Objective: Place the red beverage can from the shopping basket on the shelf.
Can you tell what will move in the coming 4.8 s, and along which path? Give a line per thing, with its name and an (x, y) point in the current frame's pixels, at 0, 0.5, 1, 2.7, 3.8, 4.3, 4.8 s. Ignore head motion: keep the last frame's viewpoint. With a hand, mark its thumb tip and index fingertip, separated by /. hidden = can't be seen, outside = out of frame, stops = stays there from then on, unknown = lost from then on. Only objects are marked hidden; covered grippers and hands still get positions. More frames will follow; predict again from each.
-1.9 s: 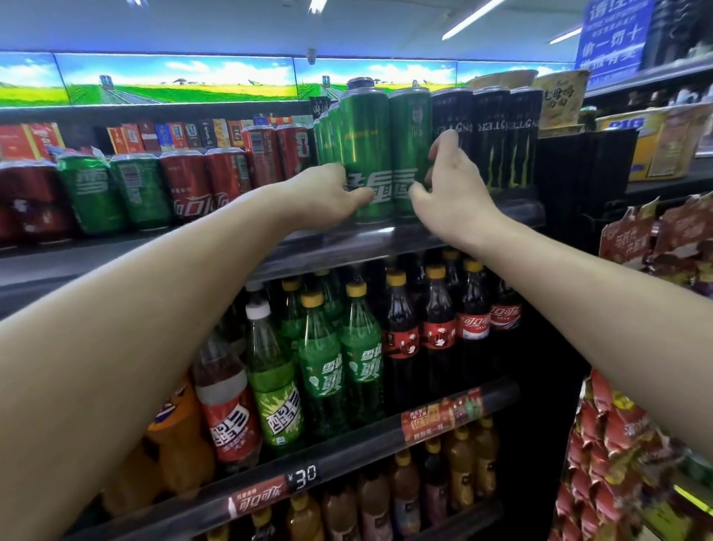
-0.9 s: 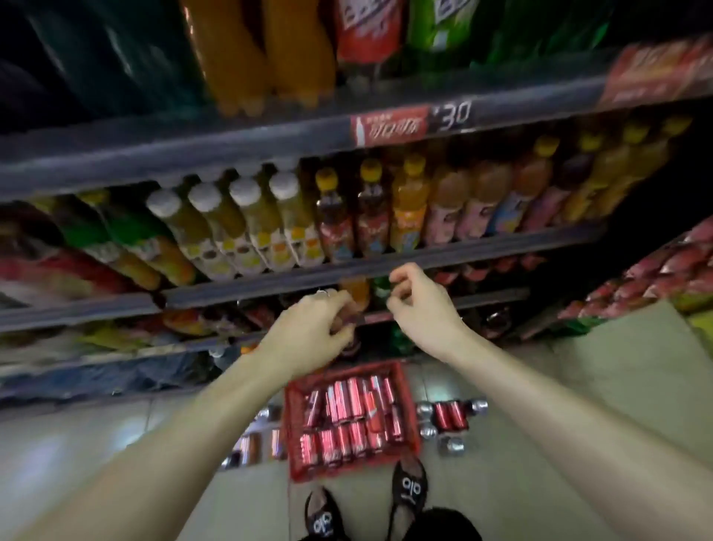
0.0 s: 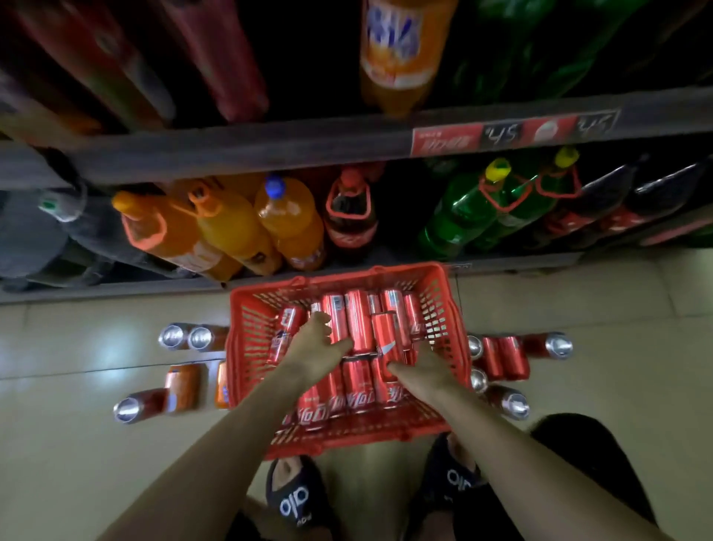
red Coca-Cola can: (388, 344) (387, 334) (364, 318) (375, 322) hidden hidden hidden
left hand: (351, 340)/(329, 317) (358, 321)/(318, 313) (349, 322)/(342, 330) (375, 331)/(354, 301) unknown
right hand: (387, 361)/(402, 344) (377, 347)/(388, 333) (358, 314)/(363, 304) (369, 321)/(370, 299) unknown

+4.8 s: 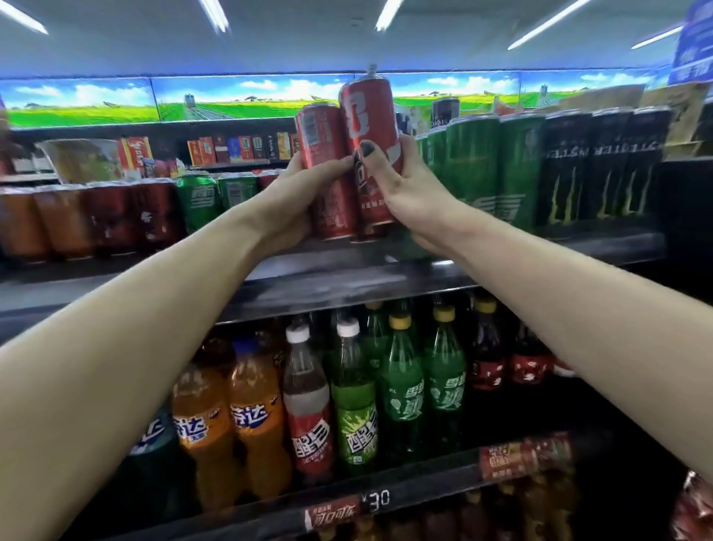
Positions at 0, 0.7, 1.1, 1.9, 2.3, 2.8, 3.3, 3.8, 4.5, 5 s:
red Coca-Cola can: (328, 171) (325, 189) (331, 188) (364, 186) (359, 188) (357, 188) (310, 195) stops
red Coca-Cola can: (373, 151) (378, 187) (376, 187) (398, 174) (398, 172) (396, 170) hidden hidden hidden hidden
left hand: (355, 166)/(349, 155) (359, 199)/(338, 185) (345, 207)/(323, 182) (363, 197)/(347, 176) (357, 195)/(341, 172) (355, 201)/(338, 186) (312, 210)/(305, 197) outside outside outside
right hand: (362, 169)/(386, 156) (346, 180)/(379, 155) (377, 200)/(388, 189) (383, 213)/(397, 183) (384, 210)/(394, 191) (385, 210)/(394, 191) (367, 181)/(361, 173) outside outside outside

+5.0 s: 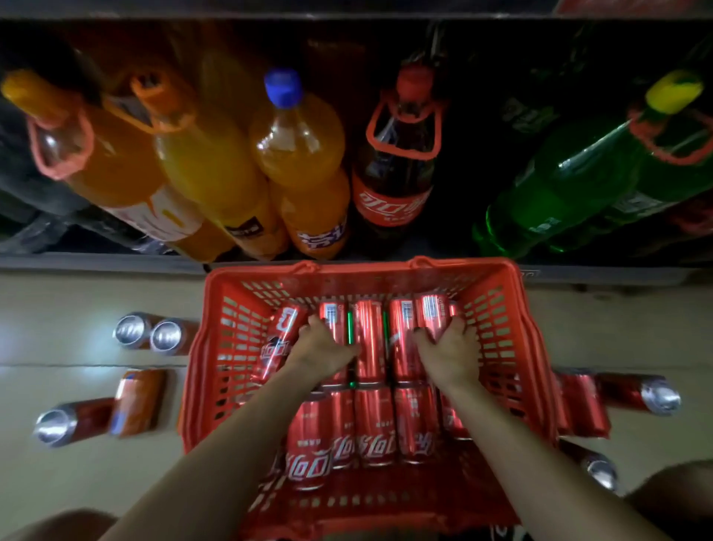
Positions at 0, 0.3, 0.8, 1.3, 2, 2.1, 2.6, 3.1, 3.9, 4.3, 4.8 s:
red Coca-Cola can: (333, 335) (336, 336) (353, 334) (355, 336) (370, 329) (377, 321) hidden hidden hidden hidden hidden
red Coca-Cola can: (433, 323) (432, 326) (383, 330) (384, 337) (401, 342) (411, 339) hidden hidden hidden hidden hidden
red Coca-Cola can: (370, 340) (370, 340) hidden hidden (380, 294) (383, 269) hidden hidden hidden hidden hidden
left hand: (360, 344)/(308, 318) (358, 352)/(305, 325) (372, 347)/(360, 326) (382, 337)/(361, 316) (403, 358)/(367, 311) (406, 362)/(368, 301) unknown
right hand: (418, 331)/(452, 324) (414, 326)/(440, 323) (371, 324)/(385, 331) (369, 304)/(381, 316) (367, 335)/(381, 308) (368, 332)/(387, 297) unknown

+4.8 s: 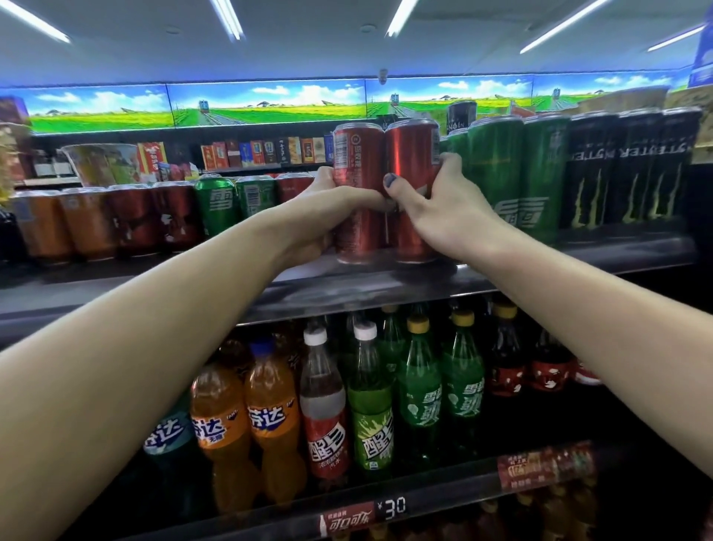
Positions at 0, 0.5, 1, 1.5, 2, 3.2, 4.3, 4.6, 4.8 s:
red Coca-Cola can: (360, 191) (378, 187) (375, 188) (384, 187) (383, 179) hidden hidden hidden hidden
red Coca-Cola can: (413, 190) (428, 187) (427, 188) (428, 182) (431, 172) hidden hidden hidden hidden
left hand: (394, 211)/(370, 186) (405, 214)/(370, 189) (412, 210)/(352, 184) (403, 201)/(350, 183) (389, 201)/(399, 217) outside outside outside outside
right hand: (390, 175)/(436, 160) (426, 194)/(445, 145) (429, 193)/(436, 153) (439, 208)/(439, 176) (400, 223)/(380, 180) outside outside outside outside

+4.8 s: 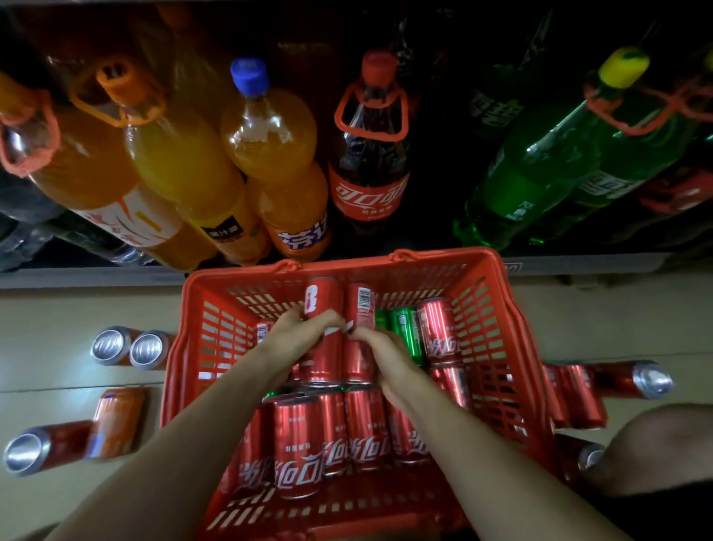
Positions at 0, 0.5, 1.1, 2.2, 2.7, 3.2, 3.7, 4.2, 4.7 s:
red Coca-Cola can: (359, 332) (342, 351) hidden hidden hidden hidden hidden hidden hidden
right hand: (343, 338)/(343, 333) (336, 331)/(327, 337) unknown

